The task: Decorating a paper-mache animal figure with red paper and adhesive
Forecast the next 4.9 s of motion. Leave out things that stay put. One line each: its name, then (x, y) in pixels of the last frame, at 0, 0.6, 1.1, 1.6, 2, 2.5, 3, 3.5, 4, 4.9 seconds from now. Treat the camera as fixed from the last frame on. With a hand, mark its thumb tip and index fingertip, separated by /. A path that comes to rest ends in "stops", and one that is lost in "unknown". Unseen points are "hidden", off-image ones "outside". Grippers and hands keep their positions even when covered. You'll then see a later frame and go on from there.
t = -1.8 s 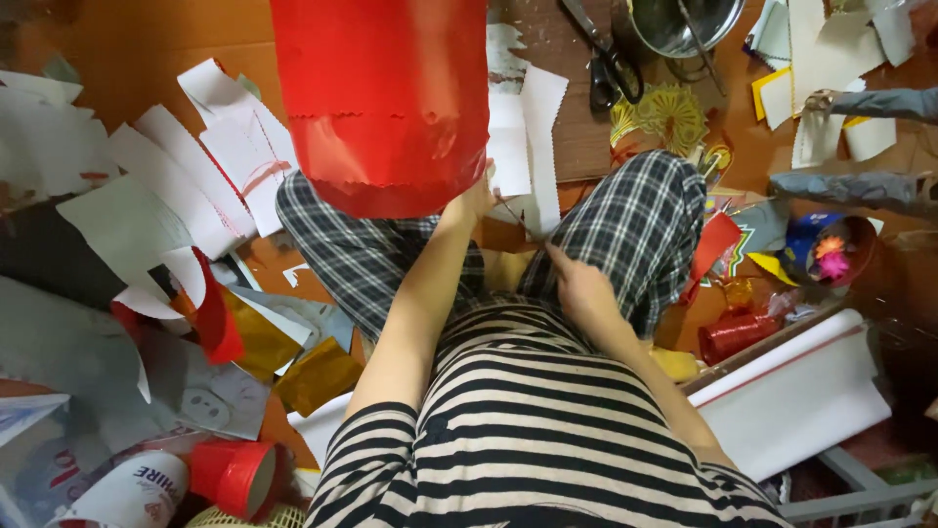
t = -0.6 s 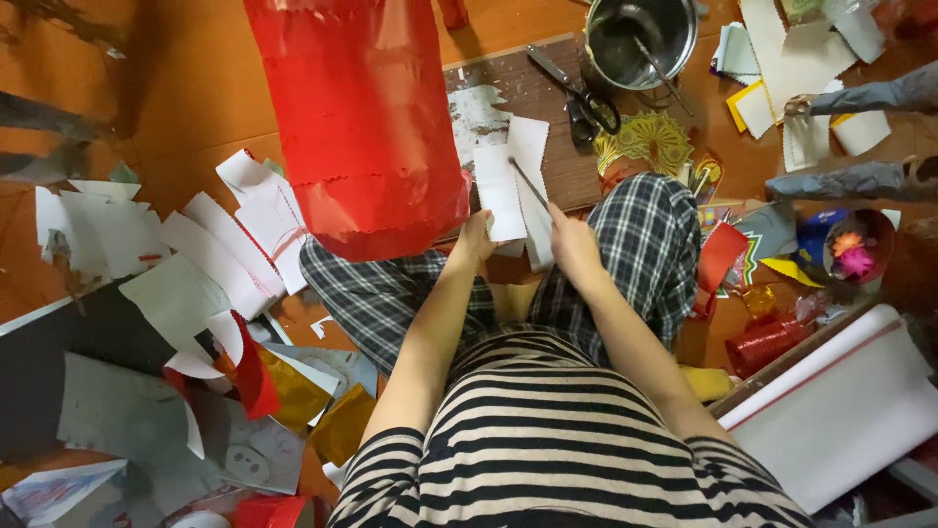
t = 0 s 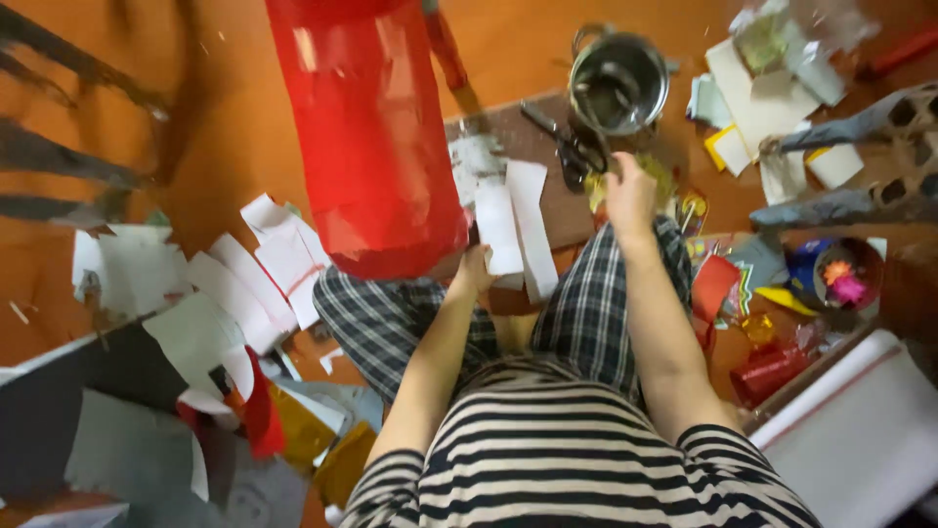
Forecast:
red paper-mache horse figure: (369, 132) (369, 132) (369, 132) (369, 132) (369, 132) (369, 132) outside outside outside (370, 12)
thin glue spreading stick: (599, 139) (698, 162) stops
red paper strip with white back: (498, 227) (507, 215) (532, 192) (486, 188) outside outside outside outside outside outside
left hand: (505, 273)/(493, 245) (523, 244)/(503, 206) (516, 253)/(513, 239) (417, 228)/(415, 204) outside outside outside outside outside outside
right hand: (606, 182)/(606, 159) (528, 236)/(525, 231) (539, 246)/(532, 231) (547, 171)/(537, 154) outside outside outside outside outside outside

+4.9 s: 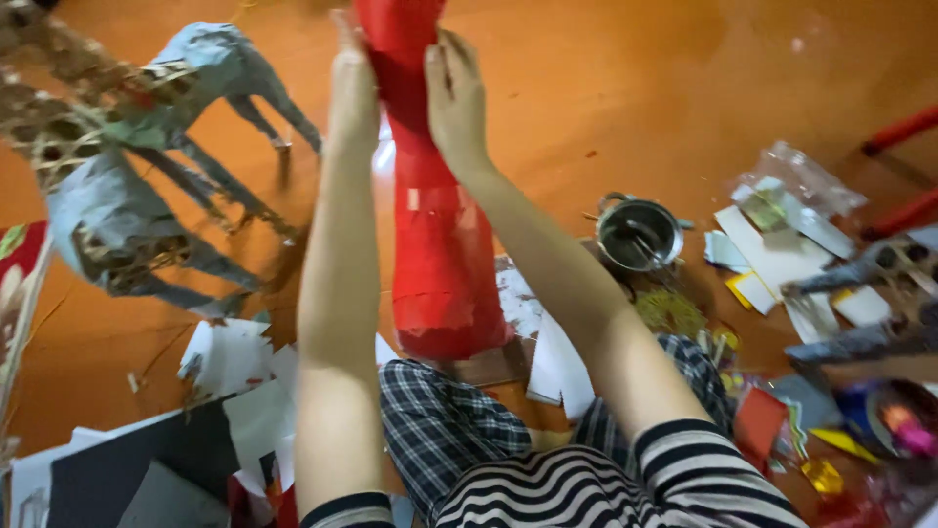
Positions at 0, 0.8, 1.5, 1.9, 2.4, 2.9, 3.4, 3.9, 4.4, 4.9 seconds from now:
thin glue spreading stick: (654, 258) (654, 258) (654, 258) (654, 258) (654, 258) (654, 258) (654, 258) (654, 258) (640, 264) (615, 291)
red paper strip with white back: hidden (553, 347) (549, 356) (551, 357) (549, 360) (546, 344) (541, 350) (523, 350) (535, 356) (534, 359)
stack of white-backed paper strips: (557, 367) (557, 367) (557, 367) (557, 367) (570, 342) (563, 342) (553, 356) stops
left hand: (331, 21)/(388, 38) (490, 413)/(502, 415) (527, 381)/(539, 373) (534, 382)/(544, 374) (535, 378)/(547, 370) (554, 372)/(555, 380) (544, 390)/(541, 385) (533, 378)/(531, 374) (533, 384)/(520, 380) (532, 391)/(531, 382)
right hand: (433, 52)/(433, 26) (546, 404)/(551, 385) (556, 395)/(566, 370) (570, 387)/(568, 364) (574, 370)/(576, 364) (548, 384)/(546, 360) (541, 391)/(543, 360) (598, 311)/(604, 310) (637, 291)/(637, 290) (647, 338)/(638, 328)

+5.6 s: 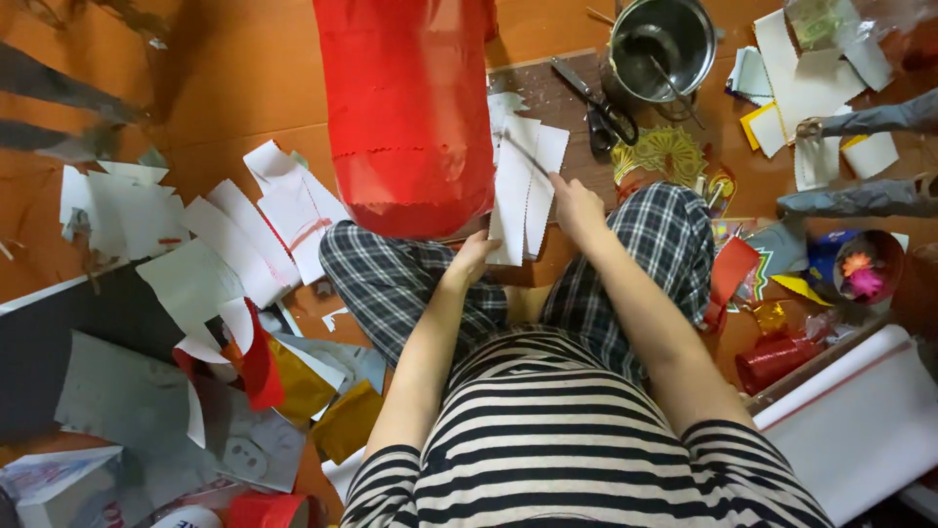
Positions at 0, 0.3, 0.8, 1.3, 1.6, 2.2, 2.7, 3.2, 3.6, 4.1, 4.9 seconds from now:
thin glue spreading stick: (529, 157) (524, 231) (541, 261) (536, 174) (549, 165) (741, 87) (741, 87) (741, 87) (741, 87) (741, 87) hidden
red paper strip with white back: (511, 191) (509, 178) (509, 175) (507, 185) (511, 185) (518, 176) (522, 169) (586, 118) (610, 145) (554, 152) hidden
left hand: (505, 236)/(503, 226) (497, 214)/(497, 215) (497, 205)/(500, 207) (497, 221)/(504, 222) (503, 223)/(505, 219) (511, 204)/(502, 210) (512, 199)/(516, 203) (518, 177)/(529, 172) (557, 196)/(544, 160) (539, 208)/(539, 198) unknown
right hand: (567, 198)/(552, 178) (568, 268)/(556, 255) (571, 300)/(561, 286) (548, 226)/(542, 204) (550, 209)/(539, 187) (592, 169)/(592, 141) (557, 181)/(555, 165) (601, 138)/(603, 131) (581, 187)/(579, 178) (556, 200)/(554, 191) unknown

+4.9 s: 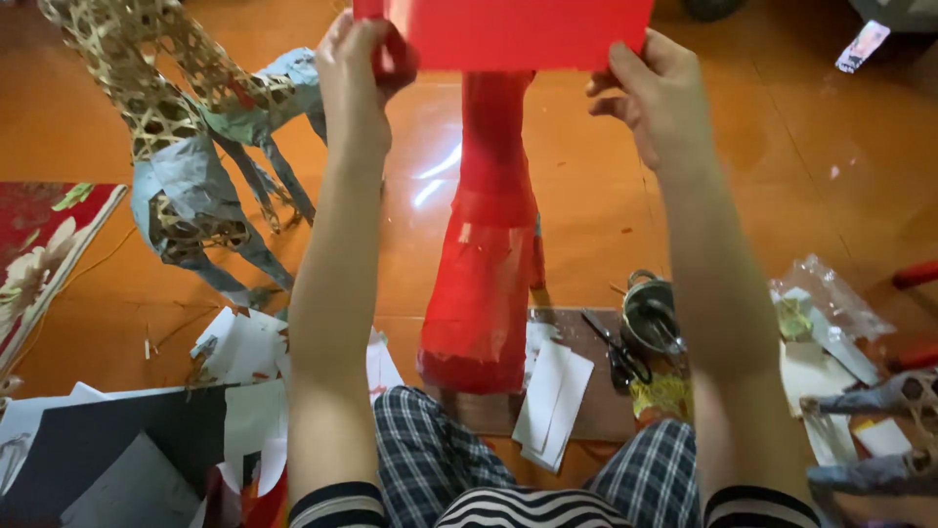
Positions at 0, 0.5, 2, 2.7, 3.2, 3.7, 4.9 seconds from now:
red paper-mache horse figure: (487, 220) (487, 220) (492, 211) (493, 214) (494, 229) (514, 232) (554, 217)
red paper strip with white back: (513, 32) (493, 21) (497, 35) (500, 50) hidden hidden hidden
left hand: (381, 33)/(389, 32) outside/(400, 11) (441, 10)/(456, 20) (463, 55)/(453, 41) (393, 232)/(394, 229) (555, 423)/(542, 407) (505, 325)/(496, 299)
right hand: (615, 58)/(605, 52) (572, 43)/(556, 52) (545, 56)/(530, 76) (541, 73)/(528, 96) (557, 216)/(546, 200) (542, 248)/(534, 225) (563, 306)/(592, 284)

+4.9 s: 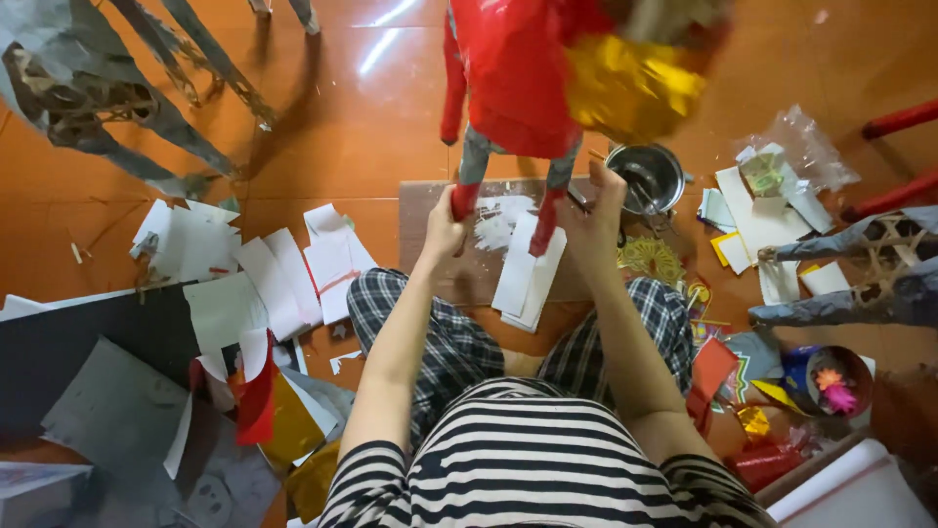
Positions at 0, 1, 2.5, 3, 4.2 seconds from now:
red paper-mache horse figure: (535, 81) (522, 104) (506, 89) (483, 63) (479, 129)
left hand: (479, 218)/(467, 189) (462, 216)/(456, 190) (442, 216)/(425, 190) (474, 148)/(481, 132) (489, 303)/(476, 298)
right hand: (549, 199)/(584, 170) (534, 209)/(553, 180) (575, 166)/(570, 147) (534, 150)/(550, 110) (624, 224)/(627, 225)

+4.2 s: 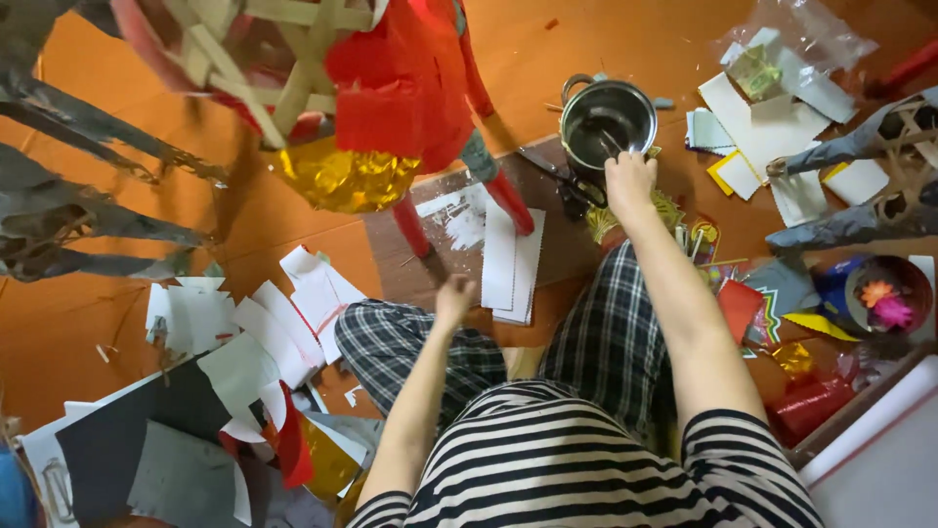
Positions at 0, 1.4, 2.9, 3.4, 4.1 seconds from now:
thin glue spreading stick: (613, 147) (454, 240) (460, 235) (467, 226) (611, 170)
red paper strip with white back: (498, 257) (447, 270) (434, 267) stops
left hand: (481, 279)/(468, 275) (475, 290)/(477, 289) (466, 284)/(466, 289) (454, 302)/(463, 287) (451, 281)/(451, 274)
right hand: (608, 165)/(612, 164) (492, 265)/(482, 255) (490, 262)/(477, 244) (491, 255)/(483, 240) (609, 210)/(614, 193)

